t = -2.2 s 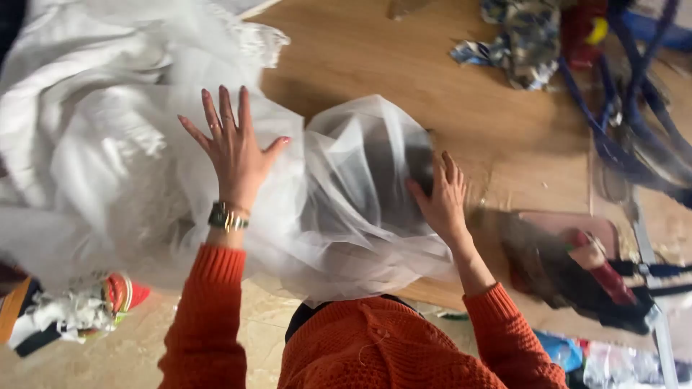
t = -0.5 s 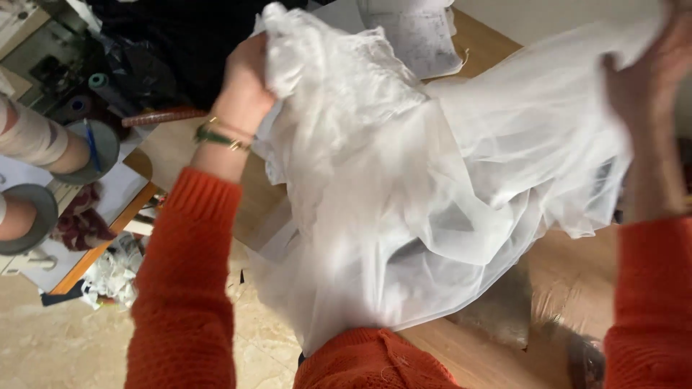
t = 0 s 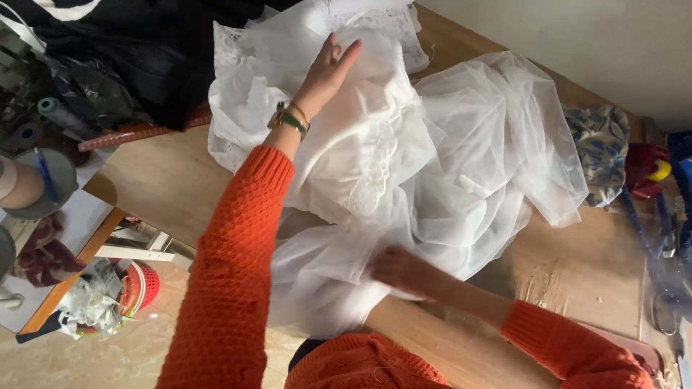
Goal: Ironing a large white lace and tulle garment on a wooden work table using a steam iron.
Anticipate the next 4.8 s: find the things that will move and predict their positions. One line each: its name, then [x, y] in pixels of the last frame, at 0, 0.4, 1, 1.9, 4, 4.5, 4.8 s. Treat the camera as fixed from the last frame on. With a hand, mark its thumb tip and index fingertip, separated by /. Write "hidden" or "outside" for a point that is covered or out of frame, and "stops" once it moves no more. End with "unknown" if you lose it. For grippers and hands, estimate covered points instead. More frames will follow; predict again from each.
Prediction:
white lace and tulle dress: [389, 162] [411, 152] [403, 131] [411, 114] [454, 133] [408, 110] [394, 124]
left hand: [356, 43]/[334, 30] [375, 217]/[375, 160] [349, 22]/[344, 8] [359, 180]/[378, 166] [402, 93]/[344, 69] outside unknown
right hand: [388, 278]/[369, 279] [654, 128]/outside [444, 259]/[441, 244] outside outside unknown

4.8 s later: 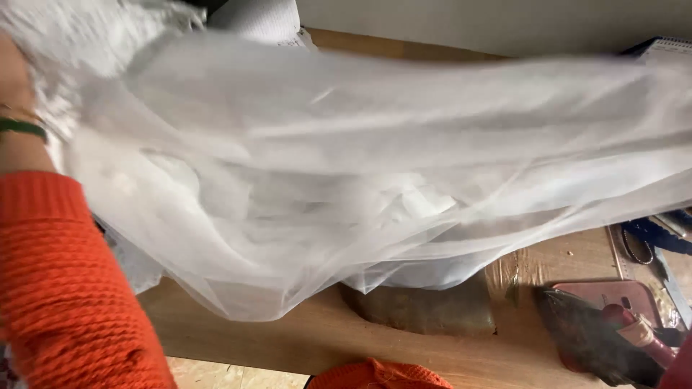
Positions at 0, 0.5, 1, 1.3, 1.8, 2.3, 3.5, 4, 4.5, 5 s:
white lace and tulle dress: [324, 151] [300, 195] [295, 217] [311, 224] [310, 251] [311, 263] [224, 187] [287, 229] [282, 229] [279, 222]

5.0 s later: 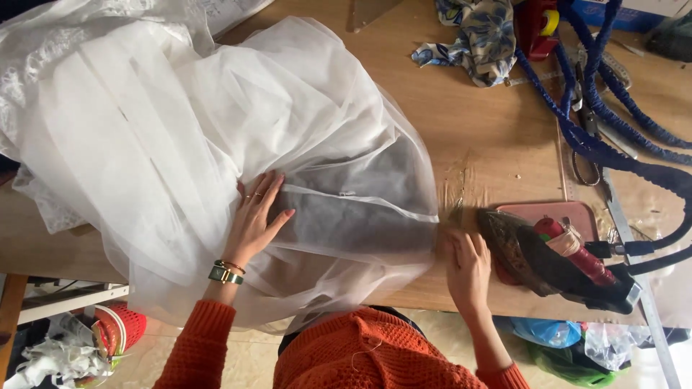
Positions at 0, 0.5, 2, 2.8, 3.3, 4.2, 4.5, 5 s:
white lace and tulle dress: [205, 151] [203, 153] [211, 149] [215, 149] [221, 152] [216, 164] stops
steam iron with red handle: [557, 259] [557, 259] [557, 259] [557, 259] [557, 259] [560, 259] [537, 256] [457, 236]
dark grey pressing pad: [357, 211] [357, 211] [358, 229] [357, 224] stops
left hand: [294, 209]/[284, 175] [324, 204]/[316, 175] [400, 279]/[399, 254] [318, 206]/[314, 174] [389, 242]/[386, 212] [386, 247]/[384, 215] [388, 246]/[383, 216] [360, 228]/[351, 205]
right hand: [445, 242]/[447, 236] [385, 197]/[388, 194] [429, 181]/[418, 173] [405, 262]/[417, 207] [410, 258]/[408, 219] [549, 249]/[554, 222] [525, 241]/[528, 212] [435, 232]/[447, 210]

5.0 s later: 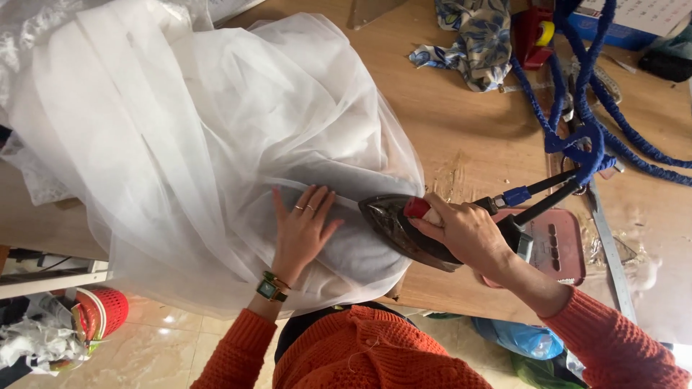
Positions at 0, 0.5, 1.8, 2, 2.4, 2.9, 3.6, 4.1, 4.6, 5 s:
steam iron with red handle: [432, 227] [384, 211] [350, 194] [400, 212] [449, 245] [351, 196] [440, 228] [391, 175] [396, 187] [429, 231]
left hand: [342, 218]/[335, 195] [279, 196]/[285, 176] [262, 190]/[279, 174] [266, 191]/[279, 173] [274, 192]/[279, 172] [273, 192]/[278, 173] [270, 189]/[277, 171] [403, 292]/[404, 253] [405, 301]/[407, 271] [374, 273]/[379, 254]
right hand: [414, 225]/[428, 205] [362, 209]/[380, 185] [326, 183]/[345, 160] [378, 209]/[399, 186] [441, 243]/[459, 227] [324, 190]/[342, 163] [425, 226]/[443, 210] [369, 159]/[388, 143] [374, 168]/[394, 153] [410, 224]/[429, 209]

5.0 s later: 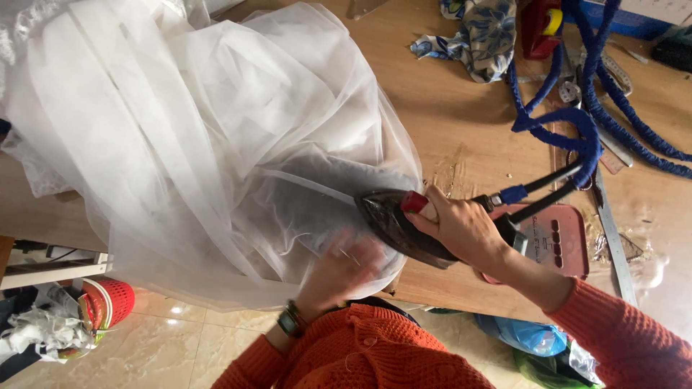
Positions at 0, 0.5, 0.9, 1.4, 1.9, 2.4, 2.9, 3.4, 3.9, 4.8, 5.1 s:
white lace and tulle dress: [200, 140] [200, 140] [200, 140] [200, 140] [200, 140] [200, 140] [200, 140] [230, 151] [225, 163] [210, 146] [216, 143]
steam iron with red handle: [427, 225] [360, 199] [355, 196] [455, 239] [505, 262] [555, 251] stops
left hand: [371, 267]/[377, 247] [262, 186]/[276, 165] [254, 183]/[268, 163] [262, 182]/[269, 164] [398, 245]/[394, 210] [403, 253]/[402, 217] [405, 285]/[397, 242] [356, 296]/[358, 296] [413, 331]/[413, 315] [292, 236]/[269, 207] [298, 191]/[302, 167]
right hand: [407, 217]/[428, 202] [333, 193]/[354, 162] [327, 189]/[347, 161] [443, 239]/[461, 220] [484, 253]/[503, 237] [549, 234]/[563, 223] [429, 180]/[427, 165] [440, 187]/[445, 189] [454, 200]/[460, 175] [390, 265]/[410, 218] [391, 250]/[407, 210]

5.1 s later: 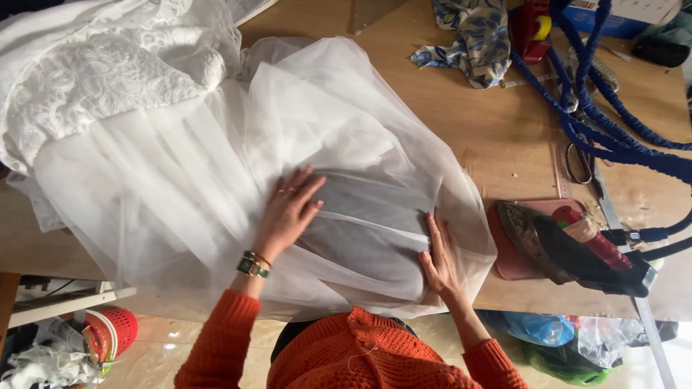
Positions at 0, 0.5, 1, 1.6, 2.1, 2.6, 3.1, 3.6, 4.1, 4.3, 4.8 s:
white lace and tulle dress: [232, 162] [218, 161] [220, 158] [220, 161] [218, 159] [226, 162] stops
steam iron with red handle: [571, 246] [571, 246] [571, 246] [571, 246] [571, 246] [571, 246] [571, 246] [565, 243] [434, 219] [397, 215] [315, 201]
dark grey pressing pad: [362, 227] [331, 209] stops
left hand: [323, 204]/[326, 180] [276, 194]/[273, 163] [386, 263]/[390, 226] [306, 215]/[296, 187] [331, 230]/[323, 196] [362, 261]/[361, 229] [392, 273]/[396, 244] [354, 246]/[346, 217] [305, 219]/[289, 193] [281, 219]/[273, 192] [228, 203]/[238, 180]
right hand: [419, 255]/[428, 214] [393, 221]/[400, 184] [381, 187]/[370, 169] [390, 220]/[391, 187] [398, 223]/[404, 187] [377, 245]/[379, 204] [545, 238]/[588, 211] [555, 235]/[574, 218] [422, 220]/[441, 193] [379, 221]/[399, 194] [290, 205]/[309, 176]

